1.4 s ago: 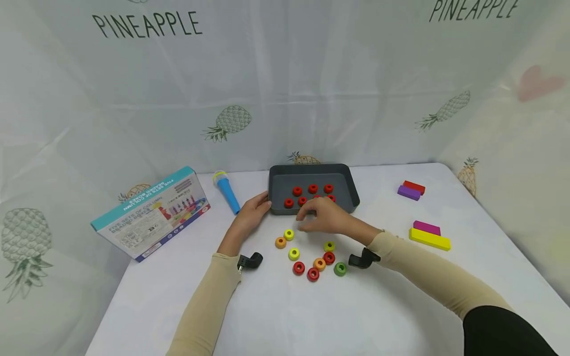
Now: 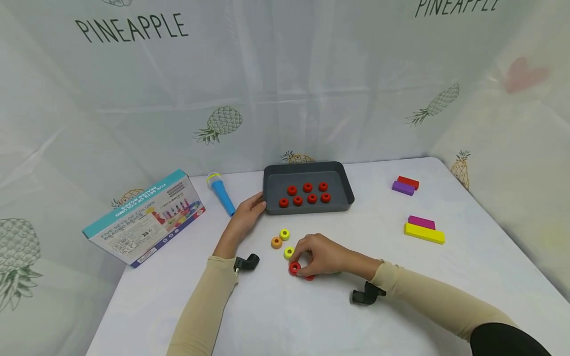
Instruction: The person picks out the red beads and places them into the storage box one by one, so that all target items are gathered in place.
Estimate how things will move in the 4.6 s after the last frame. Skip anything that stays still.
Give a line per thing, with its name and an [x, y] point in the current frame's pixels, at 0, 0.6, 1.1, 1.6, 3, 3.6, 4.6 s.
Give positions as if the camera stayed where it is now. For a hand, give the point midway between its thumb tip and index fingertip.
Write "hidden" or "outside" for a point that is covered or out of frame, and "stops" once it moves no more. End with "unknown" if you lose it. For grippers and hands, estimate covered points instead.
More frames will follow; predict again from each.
red bead: [294, 268] [287, 237] [279, 206] [281, 188] stops
right hand: [294, 273] [288, 241] [279, 209] [280, 188] [279, 182] [289, 182] [300, 243]

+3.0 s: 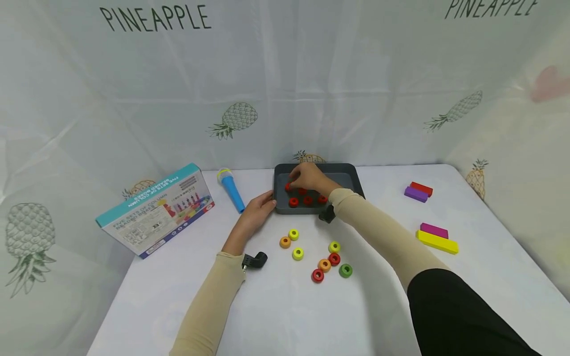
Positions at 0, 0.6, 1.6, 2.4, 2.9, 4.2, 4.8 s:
red bead: [317, 276] [317, 276] [317, 276] [319, 274] [318, 275] [308, 197] [307, 181]
right hand: [290, 182] [301, 182] [311, 244] [319, 281] [319, 281] [309, 199] [308, 181]

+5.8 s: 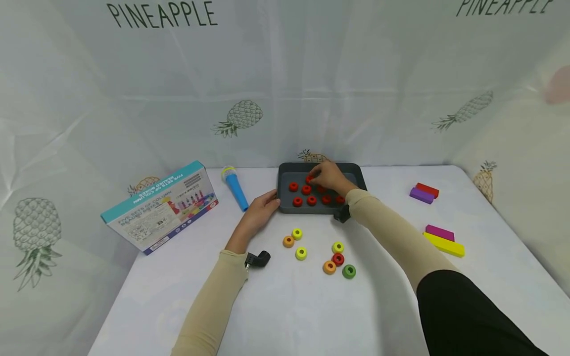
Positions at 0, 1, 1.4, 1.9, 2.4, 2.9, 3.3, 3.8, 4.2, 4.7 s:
red bead: [338, 259] [338, 259] [338, 259] [338, 259] [339, 258] [339, 258] [339, 259] [339, 258] [339, 256] [335, 233]
right hand: [311, 179] [318, 188] [323, 211] [331, 242] [338, 261] [339, 264] [339, 264] [339, 264] [338, 261] [336, 236]

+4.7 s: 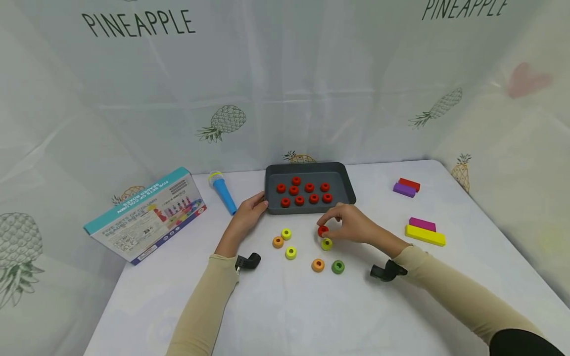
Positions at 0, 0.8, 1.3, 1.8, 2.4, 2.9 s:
red bead: [322, 230] [317, 193] [317, 179] stops
right hand: [323, 234] [318, 195] [319, 180] [318, 177] [317, 179] [327, 178]

